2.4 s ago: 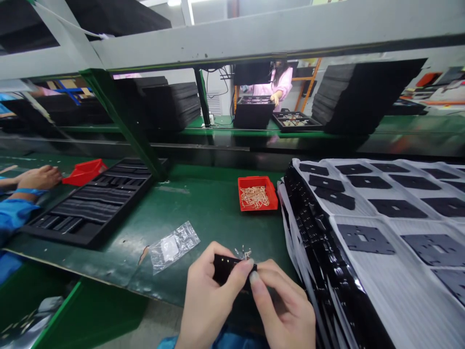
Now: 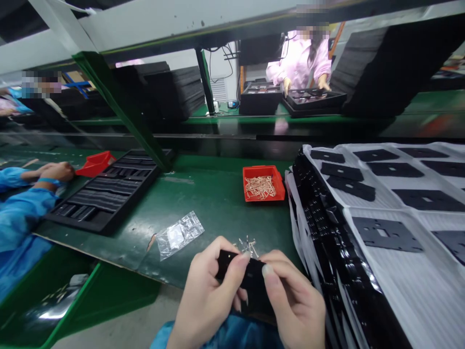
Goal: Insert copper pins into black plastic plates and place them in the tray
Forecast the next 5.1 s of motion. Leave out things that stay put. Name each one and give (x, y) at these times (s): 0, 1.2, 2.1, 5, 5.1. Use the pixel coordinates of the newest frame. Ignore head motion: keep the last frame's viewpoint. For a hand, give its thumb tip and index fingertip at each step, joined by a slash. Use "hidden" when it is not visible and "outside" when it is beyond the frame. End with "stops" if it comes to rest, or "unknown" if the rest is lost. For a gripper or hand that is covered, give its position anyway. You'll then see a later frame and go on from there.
black plastic plate: (246, 276) (247, 271) (250, 287) hidden (225, 159)
left hand: (249, 252)/(239, 270) (237, 256)/(246, 274) (254, 299)/(271, 294) unknown
right hand: (267, 271)/(254, 277) (269, 265)/(254, 262) (278, 284)/(266, 294) (277, 269)/(262, 264) (264, 263)/(253, 254)

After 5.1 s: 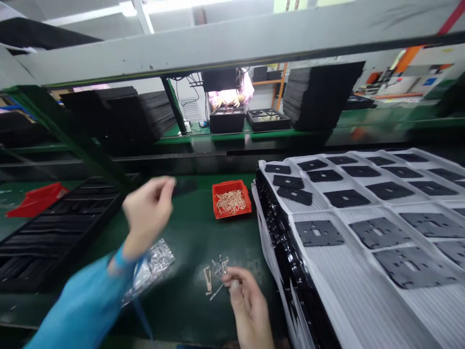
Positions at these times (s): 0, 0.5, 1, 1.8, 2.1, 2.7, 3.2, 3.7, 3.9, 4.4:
black plastic plate: (182, 186) hidden hidden (217, 174) (217, 174) (217, 174) (217, 174) (217, 174) (217, 174) hidden
thin dark metal pin strip: hidden hidden hidden hidden hidden hidden (187, 292) (200, 313) hidden hidden
left hand: (183, 187)/(181, 195) (211, 179)/(207, 173) (225, 272)/(230, 276) (228, 278)/(240, 275) (225, 285)/(241, 273) (100, 239)/(131, 234) (180, 301)/(173, 215) (189, 323)/(187, 225) (212, 244)/(209, 232) (217, 208)/(220, 214)
right hand: (233, 285)/(224, 276) (223, 300)/(214, 315) (232, 321)/(223, 338) (241, 284)/(230, 303) (237, 284)/(228, 301) (212, 258)/(200, 255) (222, 250)/(220, 246) (211, 277)/(207, 304) (238, 262)/(233, 282) (240, 288)/(231, 307)

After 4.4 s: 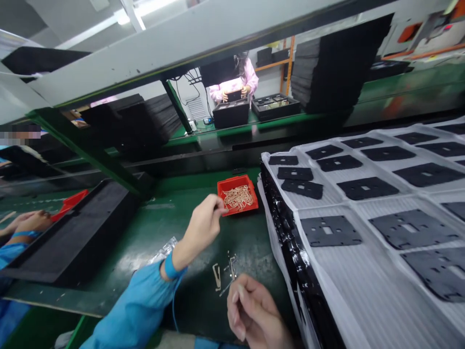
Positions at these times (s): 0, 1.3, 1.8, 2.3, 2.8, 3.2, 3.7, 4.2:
black plastic plate: (331, 231) (337, 236) (192, 233) (222, 277) (222, 283) (222, 283) (225, 286) (225, 289)
left hand: (220, 208)/(223, 213) (327, 245)/(314, 229) (196, 239)/(184, 232) (221, 280)/(226, 278) (225, 288)/(233, 281) (224, 288)/(233, 276) (222, 282)/(232, 280) (219, 277)/(230, 292)

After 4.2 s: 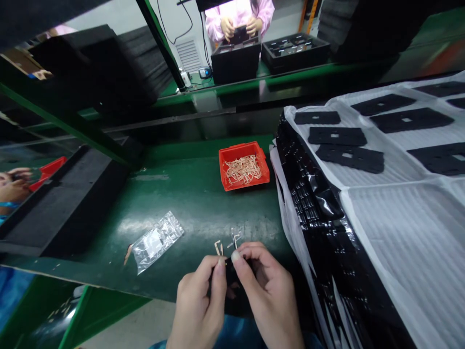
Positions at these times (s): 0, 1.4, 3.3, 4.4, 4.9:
black plastic plate: (230, 273) (234, 303) outside (252, 316) (145, 224)
left hand: (223, 261)/(236, 275) (222, 265)/(214, 299) outside/(213, 312) (239, 310)/(248, 312) (141, 212)/(149, 234)
right hand: (236, 254)/(234, 264) (241, 296)/(238, 305) outside/(245, 347) (279, 289)/(270, 310) (274, 284)/(260, 286)

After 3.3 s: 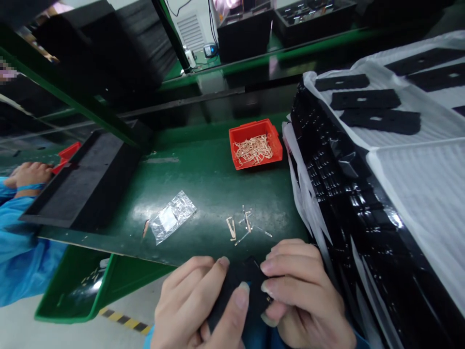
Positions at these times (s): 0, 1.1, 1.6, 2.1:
black plastic plate: (238, 294) (267, 272) (164, 187) hidden
left hand: (229, 305)/(230, 268) (254, 267)/(263, 269) (160, 175)/(168, 198) (231, 107)/(224, 101)
right hand: (281, 296)/(263, 292) (295, 249)/(284, 268) (287, 249)/(272, 252) (271, 251)/(261, 263)

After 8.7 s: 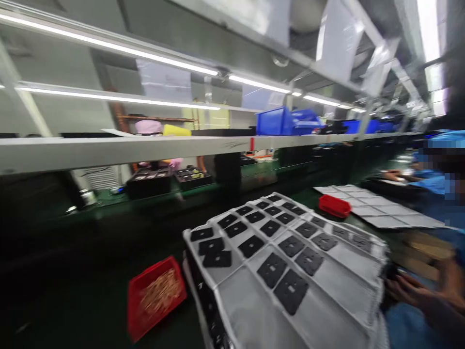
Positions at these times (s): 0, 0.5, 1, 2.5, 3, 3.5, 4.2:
black plastic plate: (291, 291) (291, 291) (291, 291) (293, 287) outside outside outside
thin metal pin strip: hidden (149, 338) outside hidden hidden hidden hidden

